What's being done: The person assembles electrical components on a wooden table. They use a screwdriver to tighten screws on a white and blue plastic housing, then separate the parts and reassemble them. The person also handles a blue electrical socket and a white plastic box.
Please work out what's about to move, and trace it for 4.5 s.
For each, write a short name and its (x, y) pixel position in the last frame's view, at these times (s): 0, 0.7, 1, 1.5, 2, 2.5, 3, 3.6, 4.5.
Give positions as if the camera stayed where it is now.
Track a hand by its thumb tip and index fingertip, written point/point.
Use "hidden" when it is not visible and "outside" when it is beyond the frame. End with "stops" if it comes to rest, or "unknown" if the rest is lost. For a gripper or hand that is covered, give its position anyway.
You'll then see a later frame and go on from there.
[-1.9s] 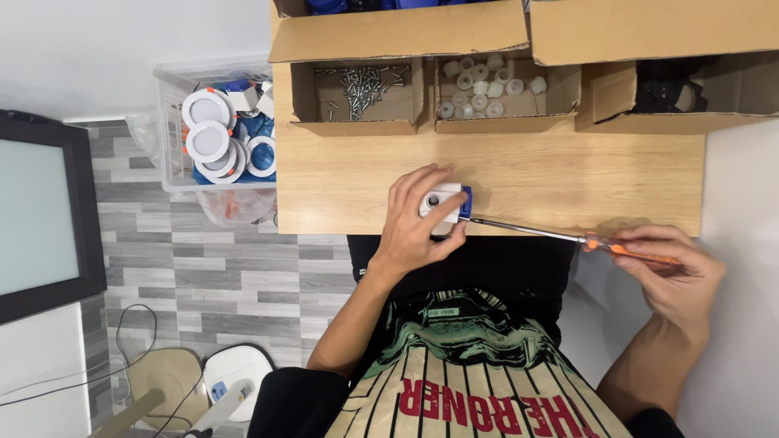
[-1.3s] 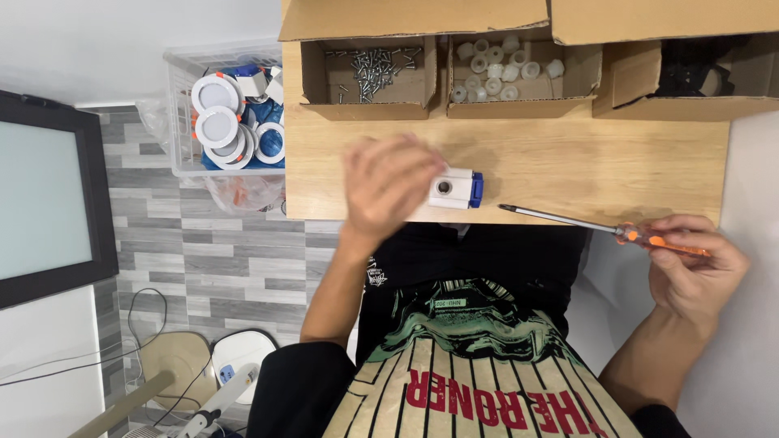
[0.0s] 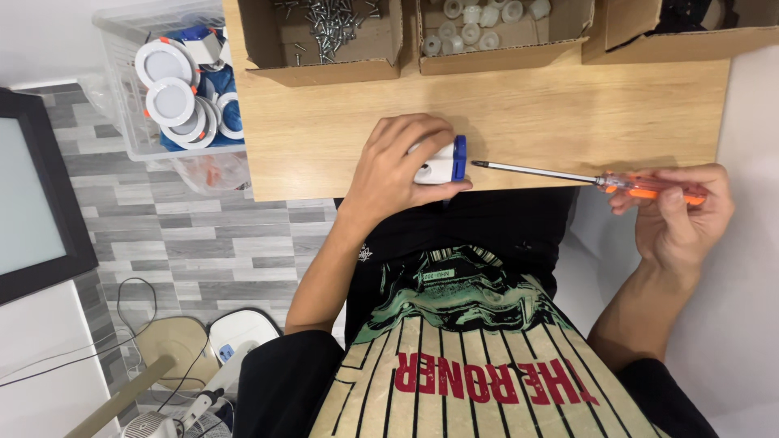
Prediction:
orange-handled screwdriver: (598, 181) (578, 186) (576, 188) (569, 192) stops
right hand: (670, 189)/(665, 180) (644, 190)/(646, 181) (639, 186)/(630, 182) (620, 202)/(614, 182) (609, 211)/(615, 188) (602, 201)/(613, 191) (609, 189)/(609, 181) (603, 192)/(604, 183) (601, 205)/(619, 191)

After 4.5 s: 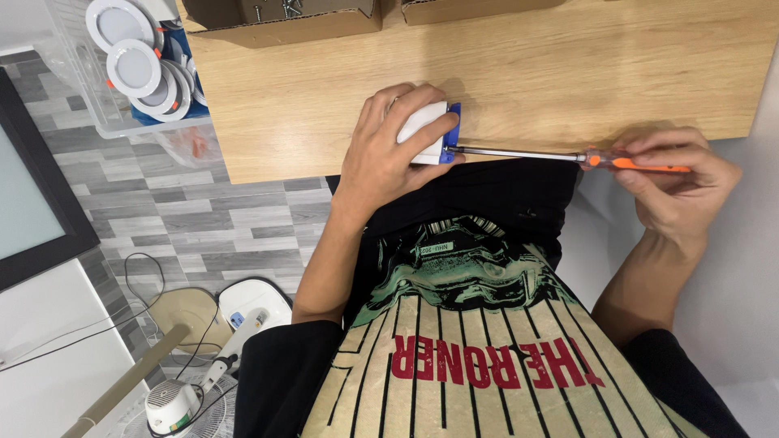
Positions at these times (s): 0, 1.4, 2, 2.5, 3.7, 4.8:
right hand: (615, 173)/(636, 157) (625, 165)/(620, 145) (649, 147)/(621, 149) (631, 167)/(637, 152) (635, 167)/(627, 152) (631, 180)/(651, 170)

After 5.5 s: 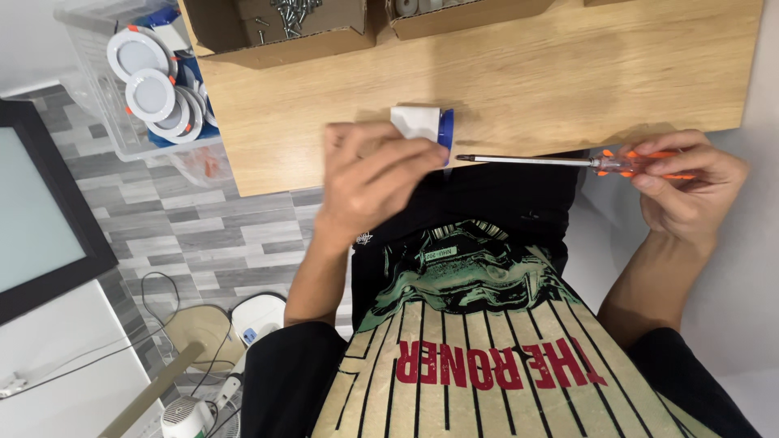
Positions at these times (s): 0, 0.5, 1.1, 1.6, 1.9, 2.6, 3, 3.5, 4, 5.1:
orange-handled screwdriver: (589, 163) (594, 159) (613, 133) (607, 151) (593, 163) (583, 170) (577, 172) stops
white and blue plastic housing: (422, 130) (422, 130) (423, 134) (426, 142) (426, 142) (427, 145) stops
left hand: (436, 161)/(435, 155) outside (462, 163)/(438, 107) (466, 154)/(443, 122) (459, 155)/(440, 141) (461, 164)/(444, 149) (461, 166)/(446, 147) (460, 164)/(458, 145) stops
right hand: (635, 177)/(653, 168) (637, 175)/(655, 169) (676, 156)/(687, 137) (688, 163)/(687, 145) (672, 171)/(671, 154) (659, 174)/(654, 159) (651, 150)/(618, 178) (639, 157)/(606, 179) (622, 193)/(612, 163) (607, 193)/(622, 172)

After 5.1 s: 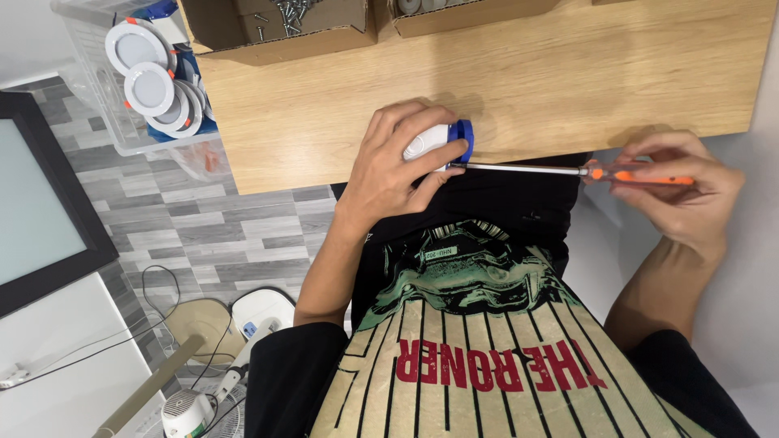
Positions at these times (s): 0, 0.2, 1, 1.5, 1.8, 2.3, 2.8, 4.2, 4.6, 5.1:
right hand: (615, 193)/(632, 172) (638, 163)/(620, 160) (630, 174)/(631, 162) (640, 161)/(625, 155) (620, 190)/(641, 173) (625, 182)/(641, 168) (637, 170)/(638, 159) (622, 190)/(647, 173) (620, 195)/(649, 195) (628, 199)/(657, 201)

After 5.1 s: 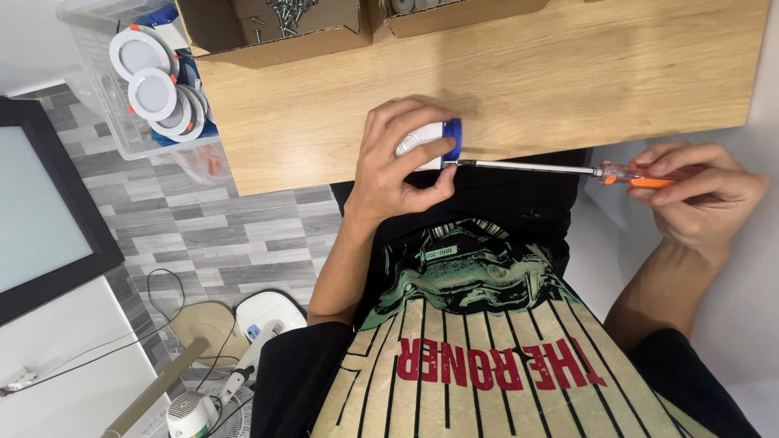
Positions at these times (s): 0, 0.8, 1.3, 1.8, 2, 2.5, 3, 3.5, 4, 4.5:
orange-handled screwdriver: (594, 172) (591, 173) (593, 166) (600, 159) (603, 157) (622, 148) (608, 147) (595, 153) (585, 157) (583, 159)
left hand: (456, 157)/(453, 144) (462, 174)/(462, 178) (396, 121)/(395, 120) (323, 14)/(329, 13) (393, 76)/(374, 61) (463, 185)/(437, 119) (464, 164)/(445, 131) (459, 162)/(448, 142) (458, 164)/(452, 148) (451, 160)/(455, 146)
right hand: (626, 196)/(656, 198) (624, 196)/(653, 198) (628, 189)/(656, 193) (636, 185)/(663, 188) (642, 181)/(668, 176) (709, 146)/(693, 135) (693, 144)/(695, 137) (675, 159)/(683, 143) (672, 136)/(650, 148) (624, 178)/(648, 161)

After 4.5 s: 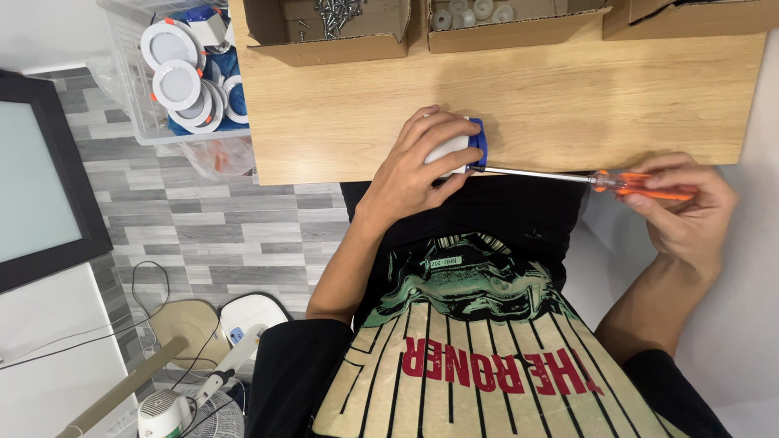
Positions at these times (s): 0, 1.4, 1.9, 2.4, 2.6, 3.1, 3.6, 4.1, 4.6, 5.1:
right hand: (628, 200)/(650, 186) (634, 190)/(644, 176) (657, 168)/(650, 150) (640, 184)/(644, 159) (652, 171)/(629, 168) (628, 201)/(646, 179) (626, 196)/(644, 182) (637, 181)/(640, 172) (643, 170)/(635, 167) (628, 201)/(655, 189)

